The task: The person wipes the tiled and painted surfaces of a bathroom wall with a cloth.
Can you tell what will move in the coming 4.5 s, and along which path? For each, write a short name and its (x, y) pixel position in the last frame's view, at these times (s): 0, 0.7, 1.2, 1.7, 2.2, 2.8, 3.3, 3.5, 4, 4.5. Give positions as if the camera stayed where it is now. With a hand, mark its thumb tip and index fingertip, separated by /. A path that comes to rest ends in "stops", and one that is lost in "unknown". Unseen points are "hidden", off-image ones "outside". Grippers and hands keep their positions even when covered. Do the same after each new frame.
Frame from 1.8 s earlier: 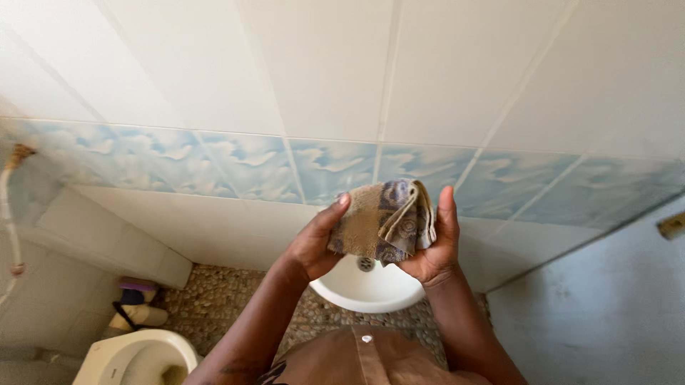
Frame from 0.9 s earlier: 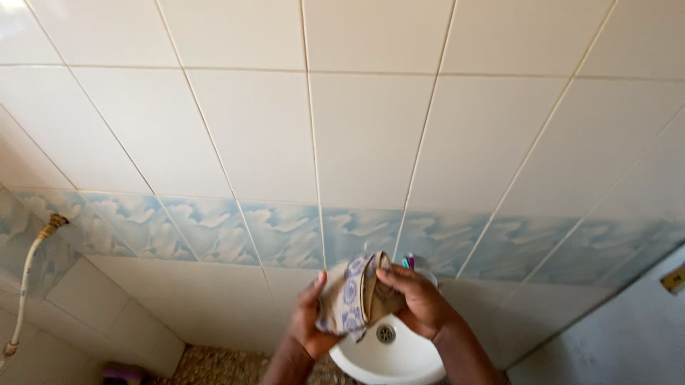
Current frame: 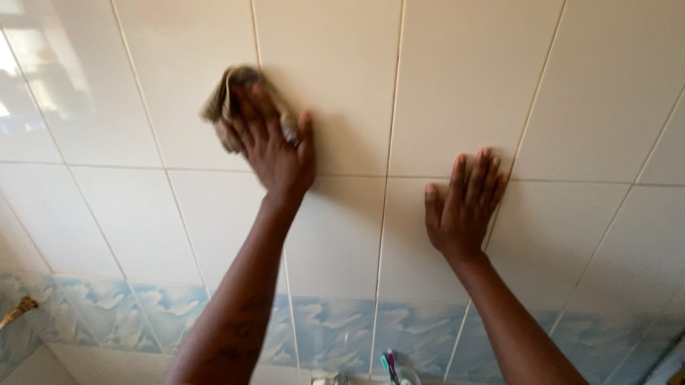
beige cloth with blue pattern: (246, 109) (372, 16) (461, 9) (431, 41) (226, 67) (223, 150) (104, 168) (133, 169) (133, 208) outside
left hand: (309, 113)/(258, 84) (411, 58)/(390, 9) (468, 76)/(483, 10) (433, 69)/(456, 27) (271, 67)/(223, 31) (228, 166)/(209, 125) (140, 176)/(104, 149) (166, 188)/(128, 158) (144, 216)/(132, 201) outside
right hand: (428, 184)/(462, 151) (433, 188)/(465, 155) (435, 189)/(467, 156) (436, 190)/(467, 157) (430, 186)/(462, 154) (329, 182)/(354, 151) (329, 188)/(356, 155) (325, 185)/(353, 157) (175, 248)/(190, 216) outside

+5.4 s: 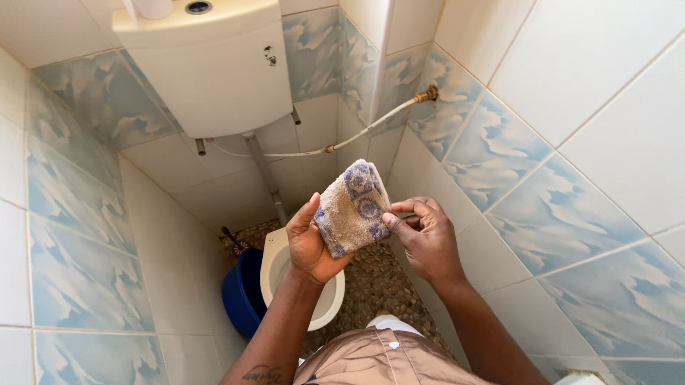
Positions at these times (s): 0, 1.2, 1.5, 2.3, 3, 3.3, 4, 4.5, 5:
beige cloth with blue pattern: (352, 209) (404, 137) (374, 131) outside outside outside outside outside outside
left hand: (313, 195)/(350, 185) (400, 114)/(403, 121) (365, 114)/(370, 122) outside outside outside outside outside outside
right hand: (385, 218)/(388, 210) (408, 137)/(395, 127) (389, 117)/(376, 116) outside outside outside outside outside outside

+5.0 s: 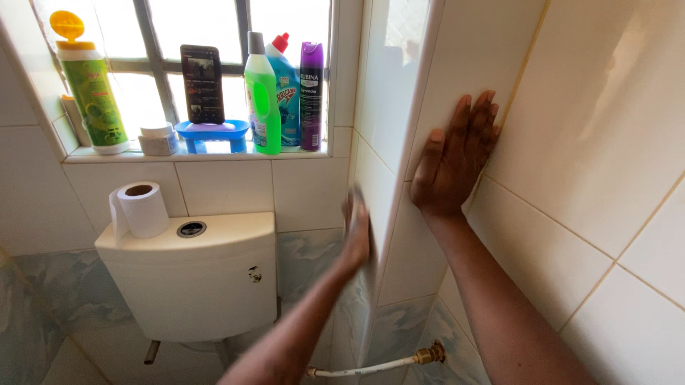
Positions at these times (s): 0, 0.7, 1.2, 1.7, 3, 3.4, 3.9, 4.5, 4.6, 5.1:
beige cloth with blue pattern: (354, 212) (388, 202) (435, 115) (445, 102) (498, 45) (461, 67) (461, 81) outside outside outside
left hand: (361, 202)/(352, 183) (410, 222)/(389, 183) (471, 155)/(470, 98) (473, 139)/(485, 84) (504, 122)/(539, 62) (468, 147)/(506, 98) (458, 157)/(480, 107) outside outside outside
right hand: (438, 135)/(470, 94) (438, 136)/(469, 101) (422, 143)/(473, 101) (428, 171)/(462, 128) (427, 308)/(438, 264) (439, 318)/(447, 283) (436, 356)/(443, 323) (466, 382)/(474, 353) (469, 377)/(469, 352) outside/(589, 347)

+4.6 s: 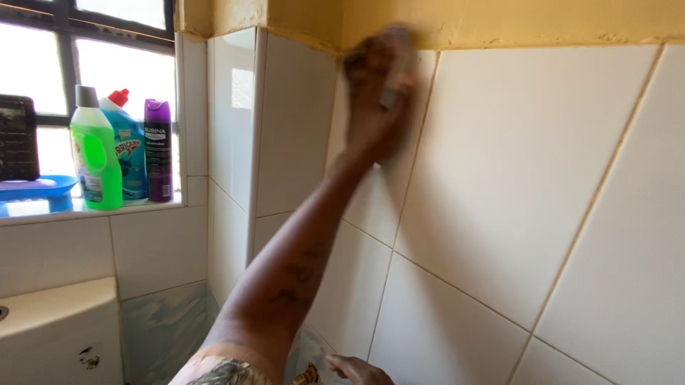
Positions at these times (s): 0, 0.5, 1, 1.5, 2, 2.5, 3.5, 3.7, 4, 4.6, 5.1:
beige cloth with blue pattern: (383, 66) (349, 66) (426, 73) (370, 94) (414, 95) (676, 58) hidden hidden hidden hidden hidden
left hand: (417, 101)/(402, 53) (370, 53)/(344, 16) (442, 96)/(428, 48) (418, 120)/(396, 79) (485, 116)/(444, 68) outside unknown
right hand: (332, 374)/(332, 354) (370, 341)/(381, 303) (503, 271)/(534, 247) (597, 210)/outside outside outside unknown

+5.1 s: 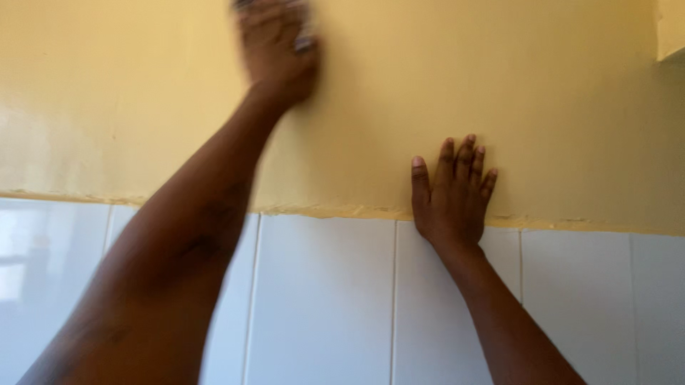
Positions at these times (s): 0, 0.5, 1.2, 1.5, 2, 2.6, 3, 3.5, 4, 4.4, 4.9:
beige cloth with blue pattern: (276, 16) (354, 33) (430, 115) (338, 81) (141, 94) (278, 80) (83, 94) (347, 131) outside (117, 63) outside
left hand: (312, 41)/(294, 8) (375, 54)/(369, 20) (447, 160)/(456, 112) (359, 110)/(354, 72) (192, 105)/(147, 73) (306, 108)/(299, 77) (133, 100)/(94, 71) (368, 169)/(370, 121) (10, 125)/outside (151, 99)/(148, 77) outside
right hand: (417, 162)/(454, 139) (431, 163)/(478, 143) (439, 159)/(487, 138) (439, 161)/(483, 139) (425, 163)/(473, 138) (434, 163)/(479, 142) (427, 163)/(474, 142) (426, 164)/(464, 147) (187, 196)/(227, 155) (145, 170)/(201, 137) (146, 169)/(205, 135)

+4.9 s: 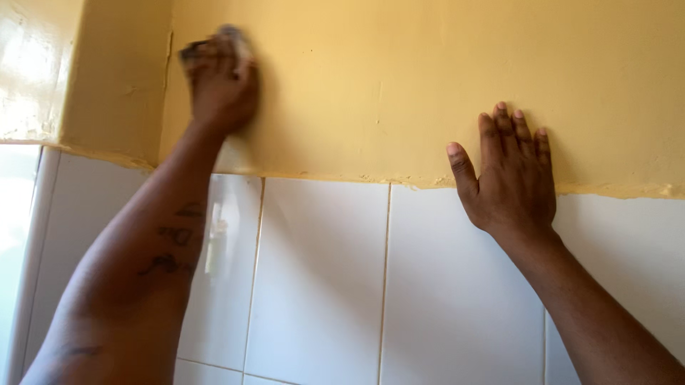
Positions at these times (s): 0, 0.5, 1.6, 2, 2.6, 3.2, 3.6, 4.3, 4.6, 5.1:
beige cloth with blue pattern: (217, 56) (417, 76) (232, 93) (344, 91) (333, 72) (249, 108) (480, 111) (539, 120) (471, 114) (674, 83)
left hand: (263, 63)/(235, 32) (442, 106)/(440, 56) (261, 106)/(238, 72) (355, 113)/(340, 73) (366, 98)/(349, 60) (292, 116)/(262, 89) (517, 141)/(497, 93) (579, 158)/(562, 105) (503, 144)/(477, 120) outside
right hand: (455, 149)/(491, 112) (457, 148)/(499, 109) (454, 149)/(498, 111) (450, 151)/(495, 113) (451, 150)/(498, 110) (653, 147)/outside (679, 162)/outside outside outside outside

